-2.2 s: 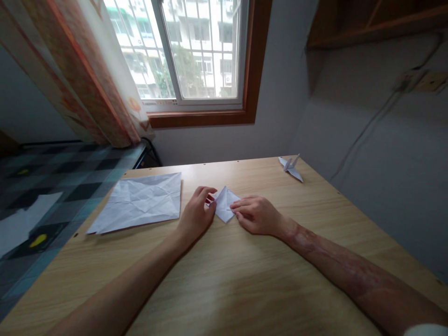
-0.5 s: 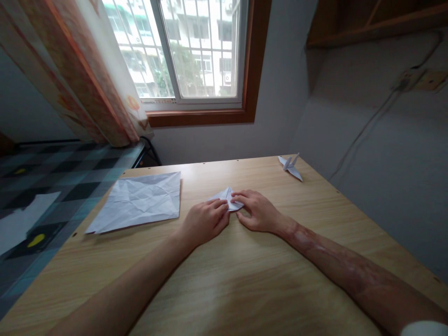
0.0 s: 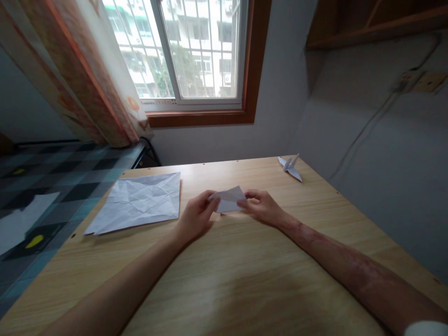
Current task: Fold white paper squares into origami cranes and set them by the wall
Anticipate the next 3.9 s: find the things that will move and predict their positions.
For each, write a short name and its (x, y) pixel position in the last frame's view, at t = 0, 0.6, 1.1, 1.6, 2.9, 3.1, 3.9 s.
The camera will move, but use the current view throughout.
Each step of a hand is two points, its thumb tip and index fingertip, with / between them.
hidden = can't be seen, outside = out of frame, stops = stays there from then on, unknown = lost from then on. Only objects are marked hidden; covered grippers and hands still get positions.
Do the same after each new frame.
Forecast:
small folded white paper: (229, 200) (230, 208) (231, 204) (228, 204) (225, 212) (224, 211) (223, 206)
left hand: (221, 202)/(224, 202) (221, 208)/(223, 197) (231, 214)/(227, 211) (227, 211)/(222, 209) (217, 205)/(222, 197) (216, 205)/(220, 196) (218, 204)/(216, 199)
right hand: (237, 203)/(235, 202) (237, 206)/(236, 204) (238, 200)/(242, 193) (238, 206)/(237, 194) (238, 220)/(223, 217) (239, 221)/(221, 217) (237, 217)/(223, 211)

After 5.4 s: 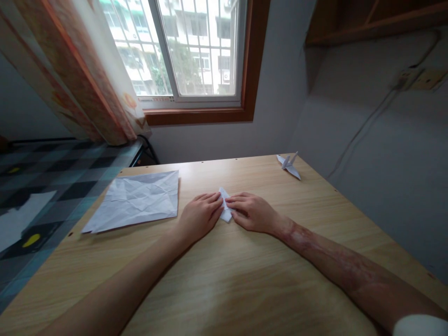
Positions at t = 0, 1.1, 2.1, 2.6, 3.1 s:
left hand: (223, 208)/(228, 203) (217, 203)/(219, 200) (220, 205)/(225, 207) stops
right hand: (233, 214)/(224, 209) (236, 208)/(232, 191) (241, 194)/(241, 197) (236, 206)/(228, 208) (234, 212)/(225, 199)

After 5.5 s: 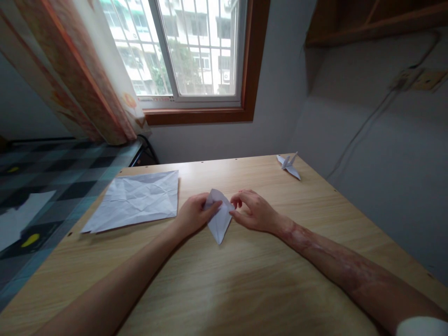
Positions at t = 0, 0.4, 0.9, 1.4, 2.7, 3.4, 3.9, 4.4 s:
small folded white paper: (219, 215) (216, 216) (214, 215) (222, 211) (225, 201) (225, 205) (219, 205) (224, 200)
left hand: (221, 202)/(214, 211) (216, 195)/(210, 211) (219, 200)/(213, 209) (215, 203)/(221, 202) (214, 213)/(222, 207) (223, 196)/(221, 201) (216, 188)/(221, 195) (212, 182)/(222, 191)
right hand: (231, 212)/(233, 208) (228, 222)/(218, 210) (228, 231)/(217, 225) (227, 237)/(220, 210) (227, 217)/(229, 205) (238, 201)/(237, 194) (240, 223)/(231, 201) (235, 205)/(229, 192)

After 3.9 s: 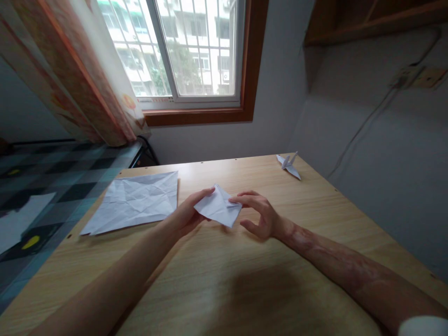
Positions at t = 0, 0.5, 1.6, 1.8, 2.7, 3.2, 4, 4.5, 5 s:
small folded white paper: (219, 206) (223, 201) (230, 206) (231, 206) (232, 209) (229, 209) (225, 204) stops
left hand: (216, 188)/(221, 196) (212, 183)/(222, 192) (223, 211)/(225, 211) (222, 213)/(226, 214) (221, 220)/(226, 211) (219, 217)/(224, 208) (226, 221)/(228, 206) (221, 207)/(222, 213) (217, 198)/(215, 208)
right hand: (240, 224)/(231, 201) (234, 206)/(228, 192) (240, 202)/(237, 191) (238, 203)/(237, 195) (240, 198)/(245, 202) (238, 206)/(232, 216) (233, 226)/(219, 205) (231, 217)/(232, 222) (233, 216)/(223, 200)

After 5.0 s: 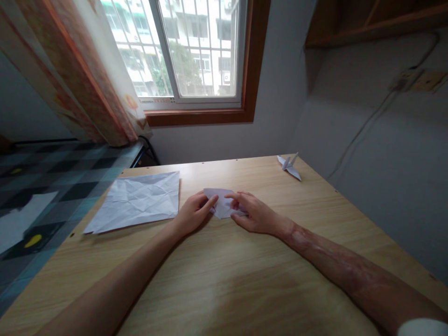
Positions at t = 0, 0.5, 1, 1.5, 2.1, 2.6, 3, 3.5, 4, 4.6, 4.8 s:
left hand: (218, 198)/(217, 208) (222, 206)/(220, 205) (227, 217)/(224, 216) (225, 211)/(224, 213) (223, 213)/(220, 213) (220, 200)/(221, 208) (215, 200)/(213, 200) (214, 206)/(221, 207) (227, 217)/(225, 217) (223, 211)/(226, 214) (224, 214)/(229, 214)
right hand: (234, 216)/(224, 200) (233, 213)/(227, 202) (230, 226)/(226, 219) (232, 220)/(226, 214) (234, 214)/(228, 213) (232, 214)/(223, 208) (230, 226)/(222, 214) (235, 214)/(227, 211) (233, 213)/(233, 214) (235, 208)/(233, 211) (235, 207)/(231, 206)

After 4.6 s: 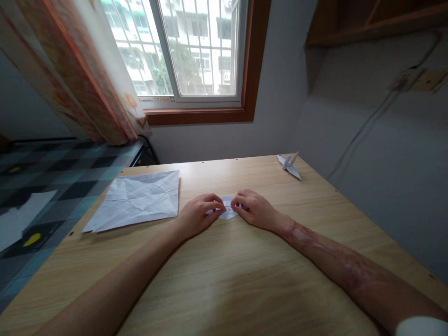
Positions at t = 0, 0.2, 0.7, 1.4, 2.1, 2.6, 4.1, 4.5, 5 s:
left hand: (223, 210)/(226, 213) (224, 213)/(228, 214) (221, 209)/(223, 203) (224, 212)/(226, 209) (220, 212)/(224, 209) (219, 208)/(220, 205) (225, 212)/(223, 194) (225, 209)/(222, 206) (218, 215)/(224, 211)
right hand: (234, 208)/(233, 210) (235, 207)/(231, 205) (235, 207)/(225, 199) (230, 212)/(227, 209) (234, 209)/(227, 210) (234, 210)/(230, 206) (232, 206)/(229, 199) (232, 208)/(232, 208) (235, 213)/(230, 216)

